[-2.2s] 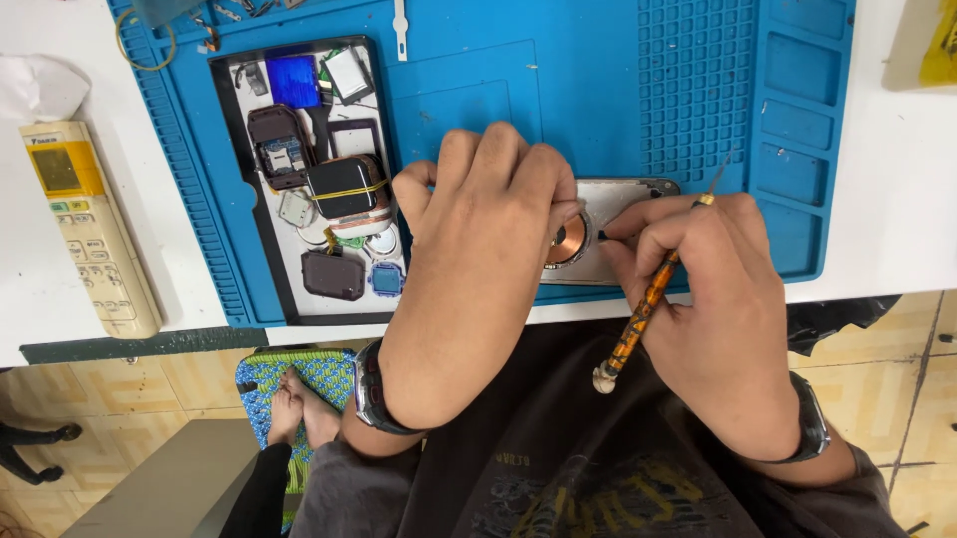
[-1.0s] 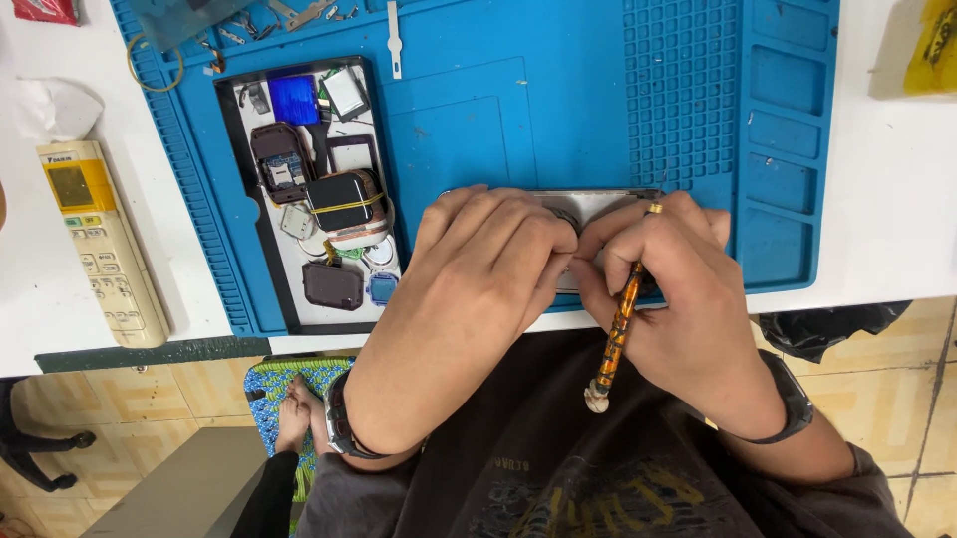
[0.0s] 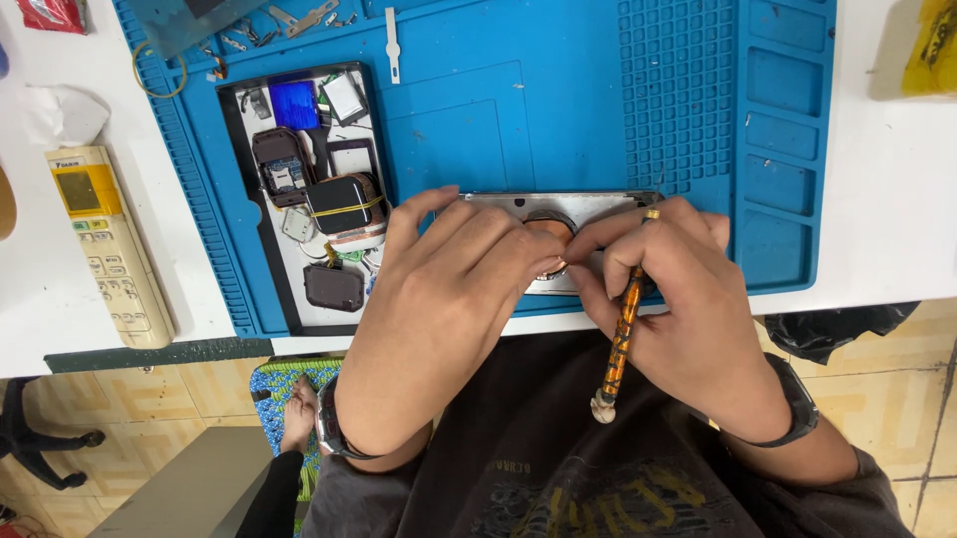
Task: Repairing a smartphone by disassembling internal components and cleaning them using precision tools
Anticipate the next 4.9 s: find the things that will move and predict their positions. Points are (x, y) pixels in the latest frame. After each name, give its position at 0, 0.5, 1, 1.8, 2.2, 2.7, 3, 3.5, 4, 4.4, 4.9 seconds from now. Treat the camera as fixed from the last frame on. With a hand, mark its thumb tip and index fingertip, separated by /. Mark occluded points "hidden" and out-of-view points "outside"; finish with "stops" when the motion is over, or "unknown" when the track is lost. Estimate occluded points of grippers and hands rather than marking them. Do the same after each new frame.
smartphone with exposed copper coil: (550, 232) (550, 232) (550, 232) (532, 239) (538, 237) (555, 244) (592, 270) (556, 313) (550, 343) (535, 358) (536, 356)
orange-handled precision knife: (627, 317) (626, 316) (636, 311) (665, 303) (653, 288) (673, 317) (736, 366) (816, 410) (709, 339) (685, 357) (656, 340)
left hand: (549, 248)/(545, 255) (558, 256)/(552, 259) (543, 247)/(556, 234) (519, 346)/(493, 321) (549, 343)/(544, 324) (424, 355)/(395, 340) (513, 386)/(361, 248) (570, 372)/(581, 323) (573, 389)/(573, 347) (569, 393)/(567, 339) (570, 392)/(559, 334)
right hand: (574, 267)/(617, 294) (569, 270)/(616, 294) (577, 258)/(634, 282) (586, 318)/(658, 285) (578, 304)/(637, 276) (582, 305)/(666, 288) (614, 337)/(735, 342) (909, 477)/(849, 286) (615, 331)/(650, 312) (602, 333)/(634, 313) (607, 322)/(624, 313)

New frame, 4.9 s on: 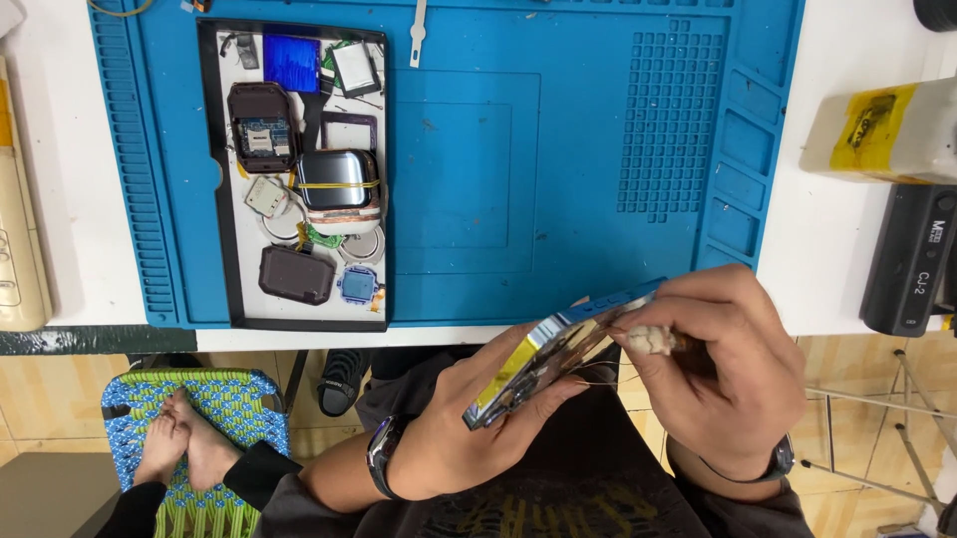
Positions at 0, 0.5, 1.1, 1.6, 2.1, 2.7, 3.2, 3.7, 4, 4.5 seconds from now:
smartphone with exposed copper coil: (556, 351) (549, 318) (542, 302) (543, 299) (539, 288) (544, 279) (543, 281) (542, 282) (543, 282) (536, 286)
orange-handled precision knife: (665, 342) (643, 322) (633, 320) (630, 317) (639, 304) (639, 307) (624, 307) (627, 302) (625, 296) (636, 275)
thin black adhesive strip: (600, 372) (593, 355) (584, 344) hidden hidden (556, 285) (555, 291) (559, 312) (564, 317) (582, 281)
left hand: (571, 393)/(566, 334) (562, 379)/(570, 327) (552, 368)/(561, 314) (551, 356)/(561, 321) (547, 349)/(555, 296) stops
right hand: (618, 323)/(634, 315) (612, 319)/(629, 302) (605, 319)/(619, 300) (607, 317)/(612, 299) (592, 319)/(621, 281) (596, 325)/(625, 287) (589, 326)/(616, 277) (585, 322)/(617, 267) (575, 324)/(614, 266) (600, 306)/(617, 257)

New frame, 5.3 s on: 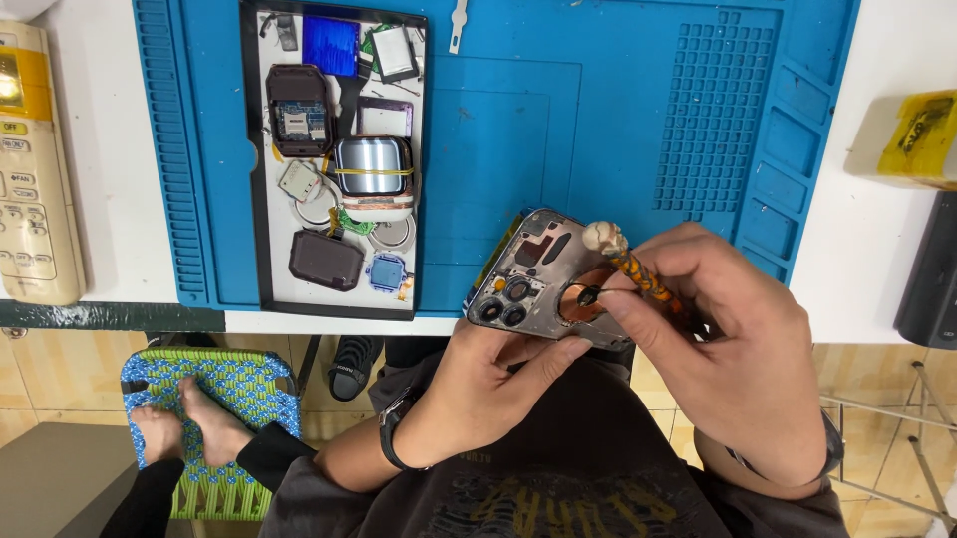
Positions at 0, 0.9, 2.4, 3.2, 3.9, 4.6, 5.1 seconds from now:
smartphone with exposed copper coil: (565, 287) (568, 279) (574, 270) (604, 272) (612, 178) (607, 189) (607, 189)
orange-handled precision knife: (648, 281) (634, 321) (855, 379) (742, 337) (734, 267) (733, 254) (651, 212)
left hand: (579, 349)/(588, 300) (579, 344)/(592, 300) (647, 361)/(637, 279) (625, 371)/(655, 310) (582, 349)/(568, 342) (608, 241)/(622, 195) (635, 234)/(626, 188)
right hand: (612, 294)/(630, 287) (601, 333)/(612, 308) (846, 385)/(845, 380) (685, 365)/(692, 317) (673, 279)/(689, 241) (732, 240)/(721, 210) (712, 200)/(649, 161)

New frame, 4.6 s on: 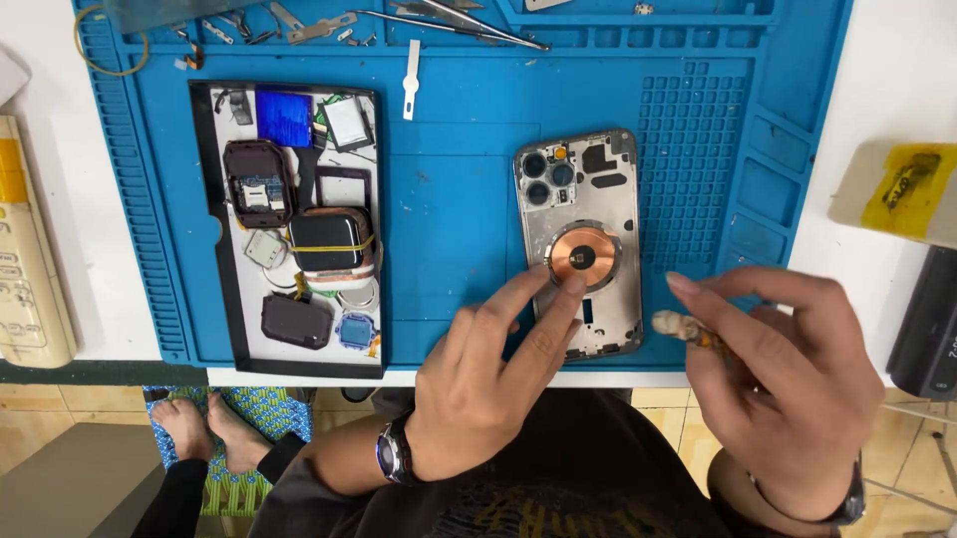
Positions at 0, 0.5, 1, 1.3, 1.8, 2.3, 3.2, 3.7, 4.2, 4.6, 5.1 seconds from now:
orange-handled precision knife: (700, 335) (622, 276) (627, 272) (883, 441) (845, 499) (797, 477) (762, 440) (761, 433) outside outside outside
left hand: (570, 320)/(578, 282) (597, 313)/(588, 264) (607, 322)/(601, 264) (596, 331)/(588, 269) (555, 316)/(610, 281) (593, 268)/(590, 273) (565, 261)/(581, 279) (566, 247)/(574, 270) outside (668, 529)/(660, 516) (712, 489)/(689, 473)
right hand: (700, 318)/(687, 288) (687, 261)/(618, 224) (691, 267)/(628, 227) (814, 344)/(801, 315) (811, 435)/(792, 419) (773, 443)/(763, 453) (734, 410)/(721, 411) (733, 406)/(713, 392) outside outside outside

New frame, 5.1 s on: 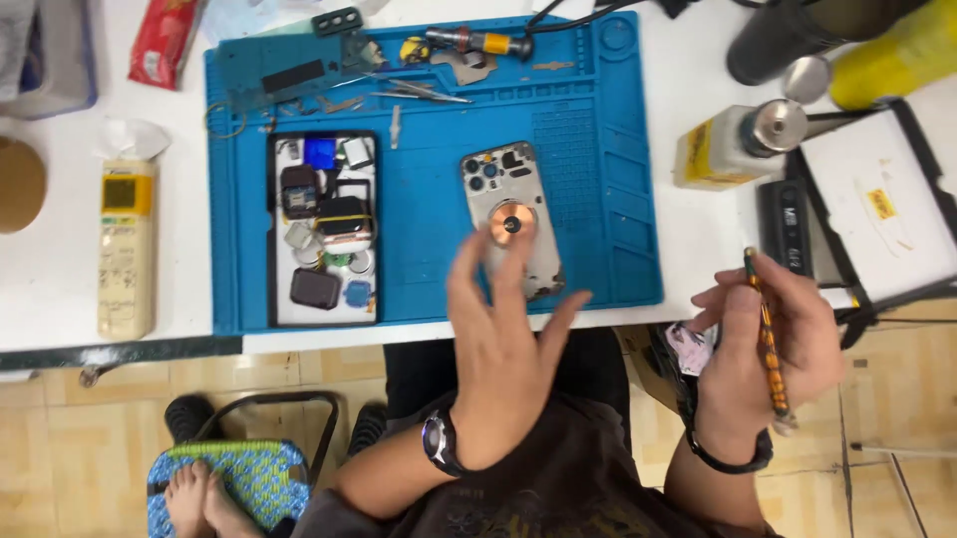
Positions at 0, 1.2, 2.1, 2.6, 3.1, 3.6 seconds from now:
smartphone with exposed copper coil: (511, 221) (505, 257) (492, 271) (490, 276) stops
orange-handled precision knife: (767, 341) (753, 314) (614, 301) (608, 293) stops
left hand: (588, 296)/(543, 239) (552, 270)/(549, 157) (543, 245)/(527, 153) (543, 251)/(524, 157) stops
right hand: (751, 282)/(754, 262) (712, 269)/(712, 255) (589, 280)/(585, 266) (584, 264)/(583, 255) (581, 261)/(580, 252) (579, 258)/(580, 247)

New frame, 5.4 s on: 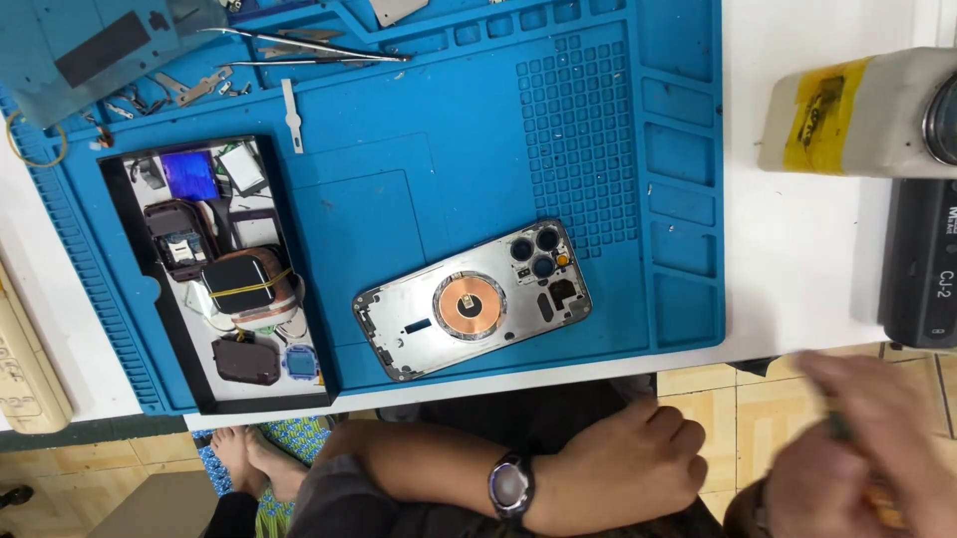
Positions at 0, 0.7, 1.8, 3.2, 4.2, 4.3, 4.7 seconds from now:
smartphone with exposed copper coil: (470, 300) (475, 318) stops
orange-handled precision knife: (852, 448) (630, 409) (626, 407) (617, 386) stops
left hand: (680, 461)/(665, 475) (552, 325)/(496, 276) (556, 323)/(495, 306) (552, 318)/(498, 307) (550, 322)/(493, 299) stops
right hand: (841, 417)/(819, 371) (594, 345)/(585, 321) (585, 327)/(584, 306) (581, 314)/(576, 291) (580, 311)/(576, 290) stops

